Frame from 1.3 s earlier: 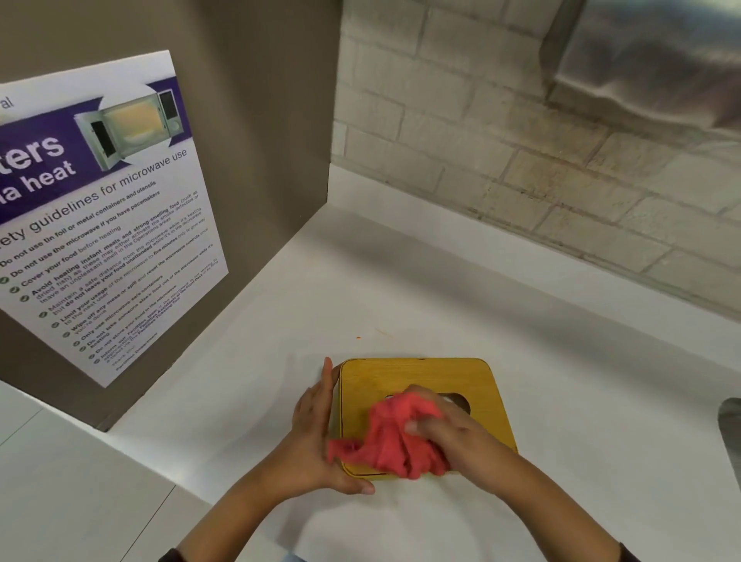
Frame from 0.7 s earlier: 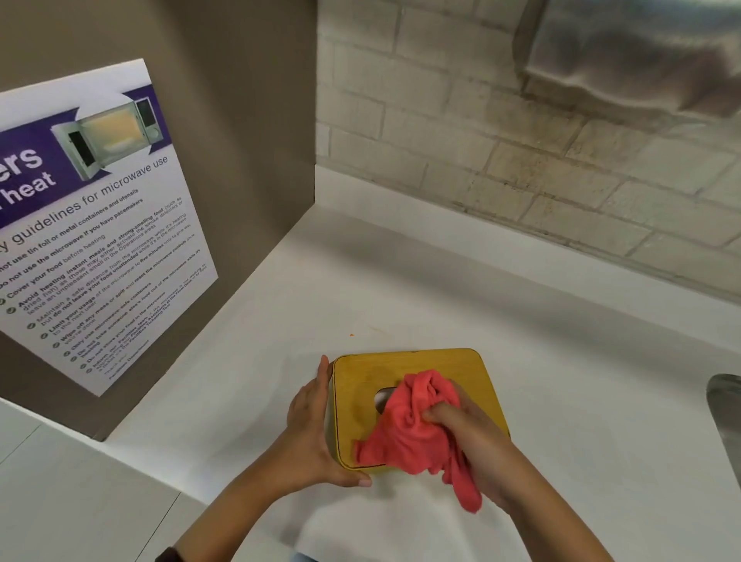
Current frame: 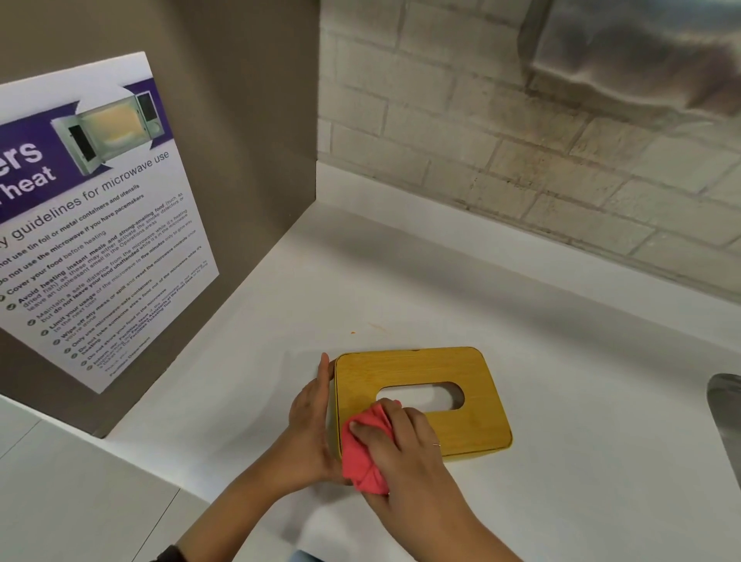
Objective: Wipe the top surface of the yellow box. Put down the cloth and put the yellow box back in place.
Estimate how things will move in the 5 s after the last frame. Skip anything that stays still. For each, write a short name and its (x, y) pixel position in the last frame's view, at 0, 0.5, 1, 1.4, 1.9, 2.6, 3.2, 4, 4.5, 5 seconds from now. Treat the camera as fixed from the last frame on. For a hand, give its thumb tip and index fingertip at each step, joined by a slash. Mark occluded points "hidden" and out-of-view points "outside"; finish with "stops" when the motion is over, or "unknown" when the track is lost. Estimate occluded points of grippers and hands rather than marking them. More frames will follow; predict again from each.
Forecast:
red cleaning cloth: (367, 447) (407, 410) (365, 351) (351, 448) (410, 453) (540, 467) outside outside stops
left hand: (376, 473)/(319, 354) (374, 479)/(317, 350) (375, 478)/(323, 350) (377, 466)/(325, 350) (368, 482)/(326, 351) (445, 379)/(463, 376) outside (582, 475)/(613, 477) (379, 400)/(402, 398) (353, 406)/(336, 371)
right hand: (355, 482)/(351, 426) (394, 411)/(393, 380) (352, 362)/(351, 340) (342, 469)/(330, 433) (408, 486)/(400, 446) (569, 472)/(577, 449) outside (625, 517)/(636, 481) (485, 410)/(498, 382) (482, 408)/(499, 387)

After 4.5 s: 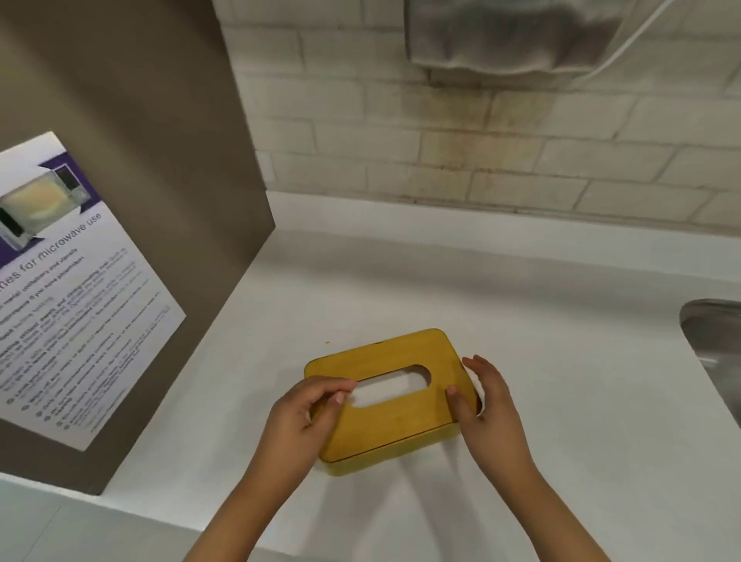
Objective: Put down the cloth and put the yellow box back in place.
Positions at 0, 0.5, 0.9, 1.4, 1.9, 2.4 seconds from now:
yellow tissue box: (390, 399) (388, 399) (387, 394) (368, 263) (370, 247) (369, 245)
left hand: (341, 396)/(359, 388) (328, 409)/(309, 380) (343, 407)/(313, 373) (327, 254)/(317, 239) (339, 234)/(334, 225) (336, 230)/(332, 205)
right hand: (450, 384)/(459, 355) (452, 383)/(467, 360) (448, 381)/(452, 359) (406, 267)/(421, 250) (397, 248)/(415, 237) (402, 249)/(420, 231)

